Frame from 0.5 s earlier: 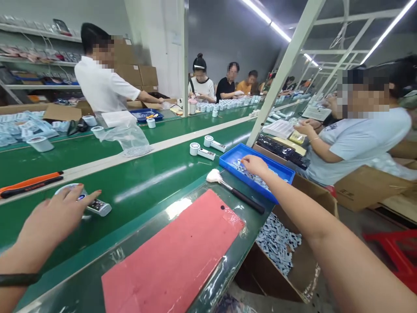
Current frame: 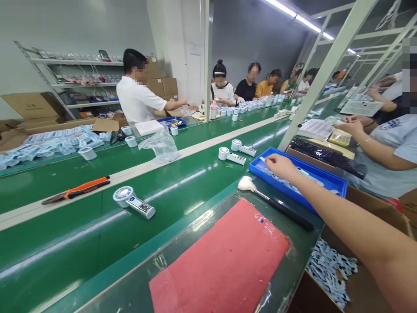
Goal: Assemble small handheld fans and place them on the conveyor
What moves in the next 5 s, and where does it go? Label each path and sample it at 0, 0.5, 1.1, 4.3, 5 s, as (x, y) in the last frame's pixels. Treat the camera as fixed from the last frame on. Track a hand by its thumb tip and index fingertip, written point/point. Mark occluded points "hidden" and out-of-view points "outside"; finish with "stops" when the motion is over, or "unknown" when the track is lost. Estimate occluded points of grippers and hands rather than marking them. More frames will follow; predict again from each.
light blue handheld fan body: hidden hidden outside (149, 210) (149, 210)
light blue handheld fan body: hidden hidden hidden (145, 274) (201, 302)
small blue cover with black button: (257, 185) (223, 216) (206, 294) hidden hidden
small blue cover with black button: hidden hidden hidden (235, 239) (206, 281)

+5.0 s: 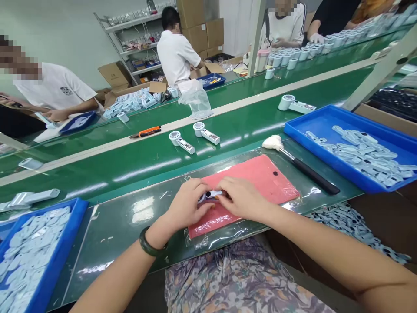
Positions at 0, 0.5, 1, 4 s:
light blue handheld fan body: (207, 197) (213, 204) (218, 209) (177, 142)
light blue handheld fan body: (36, 197) (36, 197) (36, 197) (104, 154)
small blue cover with black button: (214, 193) (217, 204) (218, 207) hidden
left hand: (212, 203)/(212, 193) (213, 207)/(214, 204) (213, 211)/(216, 206) (119, 166)/(114, 168)
right hand: (221, 196)/(219, 196) (221, 204)/(214, 188) (221, 211)/(212, 201) (221, 183)/(217, 187)

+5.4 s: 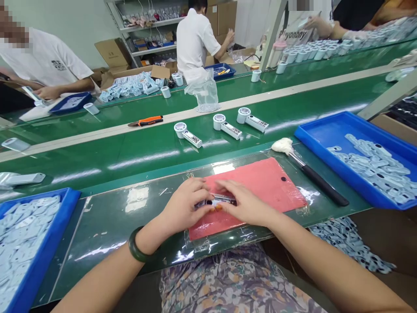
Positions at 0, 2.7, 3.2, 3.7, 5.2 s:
light blue handheld fan body: (212, 202) (173, 136) stops
light blue handheld fan body: (23, 180) (115, 162) (217, 191) (210, 197) (213, 204)
small blue cover with black button: hidden (251, 184) (254, 177) (216, 193) (216, 204)
left hand: (211, 204)/(212, 201) (123, 164)/(122, 154) (227, 205)/(230, 186) (214, 202)/(214, 190) (202, 200)/(208, 195)
right hand: (219, 203)/(214, 188) (254, 181)/(248, 184) (258, 178)/(251, 178) (224, 196)/(219, 195) (232, 207)/(224, 188)

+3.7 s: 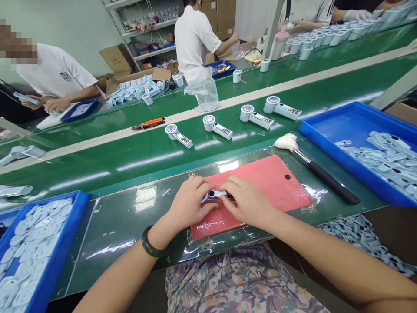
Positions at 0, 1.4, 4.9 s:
light blue handheld fan body: (211, 197) (214, 204) (194, 136)
small blue cover with black button: (217, 193) (218, 204) hidden
left hand: (216, 203)/(215, 190) (204, 200)/(209, 195) unknown
right hand: (225, 196)/(220, 195) (234, 207)/(225, 189) unknown

